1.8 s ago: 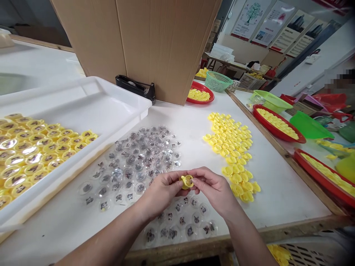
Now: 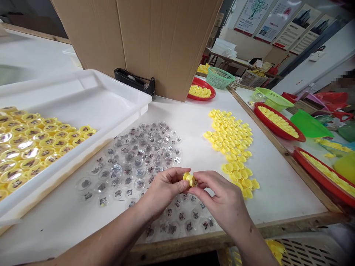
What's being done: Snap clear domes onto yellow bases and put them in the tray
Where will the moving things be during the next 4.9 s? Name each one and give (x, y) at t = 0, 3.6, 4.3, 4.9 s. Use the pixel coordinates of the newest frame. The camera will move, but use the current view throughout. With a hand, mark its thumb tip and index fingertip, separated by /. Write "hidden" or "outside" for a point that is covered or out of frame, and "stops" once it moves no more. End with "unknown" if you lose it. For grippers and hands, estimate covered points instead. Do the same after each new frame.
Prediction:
yellow plastic base: hidden (245, 196) (179, 176) (179, 172)
right hand: (193, 187)/(193, 179) (245, 202)/(249, 199) (213, 192)/(210, 192) (199, 195)/(195, 195)

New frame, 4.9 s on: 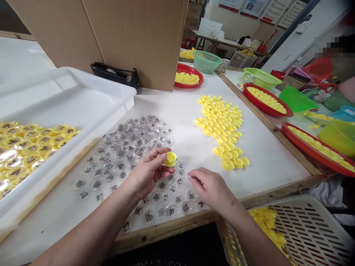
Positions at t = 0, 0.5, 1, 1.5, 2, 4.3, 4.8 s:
yellow plastic base: (170, 159) (177, 168) (179, 166) (181, 171) (181, 169) (41, 110) hidden
clear printed dome: (189, 177) (181, 162) (184, 166) (185, 171) (185, 170) (41, 107) hidden
left hand: (167, 156)/(171, 152) (177, 160)/(178, 161) (178, 163)/(180, 158) (180, 170)/(183, 164) (182, 171)/(184, 164) (49, 107)/(48, 108) (56, 115)/(54, 114)
right hand: (192, 178)/(188, 178) (184, 162)/(181, 158) (187, 172)/(181, 162) (187, 177)/(182, 168) (188, 176)/(182, 167) unknown

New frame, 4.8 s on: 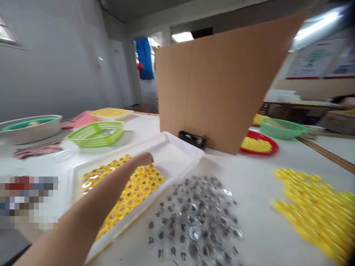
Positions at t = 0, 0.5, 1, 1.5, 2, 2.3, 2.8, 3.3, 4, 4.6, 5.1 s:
yellow plastic base: hidden outside outside (228, 239) (238, 252) (244, 264) outside outside outside outside (239, 261)
clear printed dome: hidden hidden hidden hidden outside (256, 265) outside outside outside outside (241, 261)

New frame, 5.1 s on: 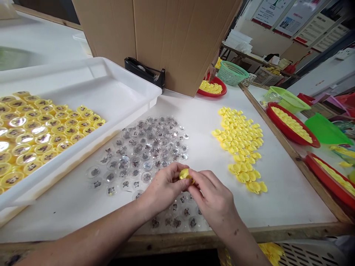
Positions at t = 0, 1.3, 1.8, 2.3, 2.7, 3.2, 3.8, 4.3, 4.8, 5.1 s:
yellow plastic base: (185, 174) (65, 87) hidden hidden hidden hidden hidden hidden hidden hidden
clear printed dome: (186, 174) (64, 84) hidden hidden hidden hidden hidden hidden hidden hidden
yellow plastic base: hidden hidden hidden (257, 186) (241, 181) (183, 174) (175, 162) (185, 173) (192, 174) (188, 171)
left hand: (196, 181)/(193, 173) (72, 82)/(69, 83) (81, 94)/(78, 96) (167, 165)/(169, 151) (185, 180)/(187, 177) (186, 166)/(184, 167) (174, 155)/(177, 158) (187, 164)/(184, 162) (201, 178)/(207, 161) (176, 155)/(181, 145)

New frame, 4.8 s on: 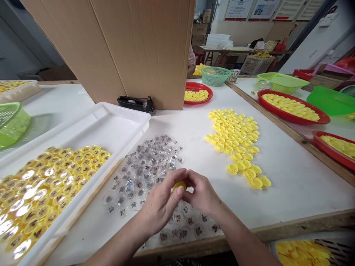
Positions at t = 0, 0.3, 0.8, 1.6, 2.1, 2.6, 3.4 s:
yellow plastic base: (179, 186) (178, 183) (162, 173) (168, 178) (170, 181) (170, 181) (167, 181)
clear printed dome: hidden hidden hidden (184, 176) (172, 179) (173, 180) (168, 180)
left hand: (181, 189)/(187, 172) (159, 174)/(166, 163) (159, 166)/(162, 165) (162, 173)/(169, 169) (166, 174)/(175, 174) (167, 175)/(173, 174) (168, 177)/(176, 176)
right hand: (178, 191)/(177, 181) (176, 190)/(178, 179) (192, 173)/(185, 171) (189, 176)/(183, 176) (175, 178)/(168, 171) (175, 183)/(168, 177) (174, 184)/(165, 180)

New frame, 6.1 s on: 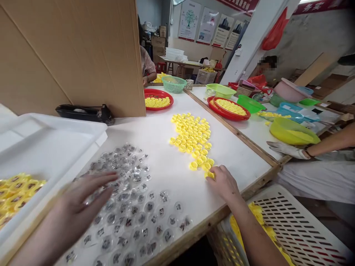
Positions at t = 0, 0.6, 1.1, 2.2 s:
yellow plastic base: (210, 175) (137, 189) (139, 188) (138, 196)
clear printed dome: hidden hidden (155, 171) (141, 194)
right hand: (211, 177)/(211, 174) (155, 177)/(148, 174) (152, 176)/(150, 170) (145, 200)/(138, 194)

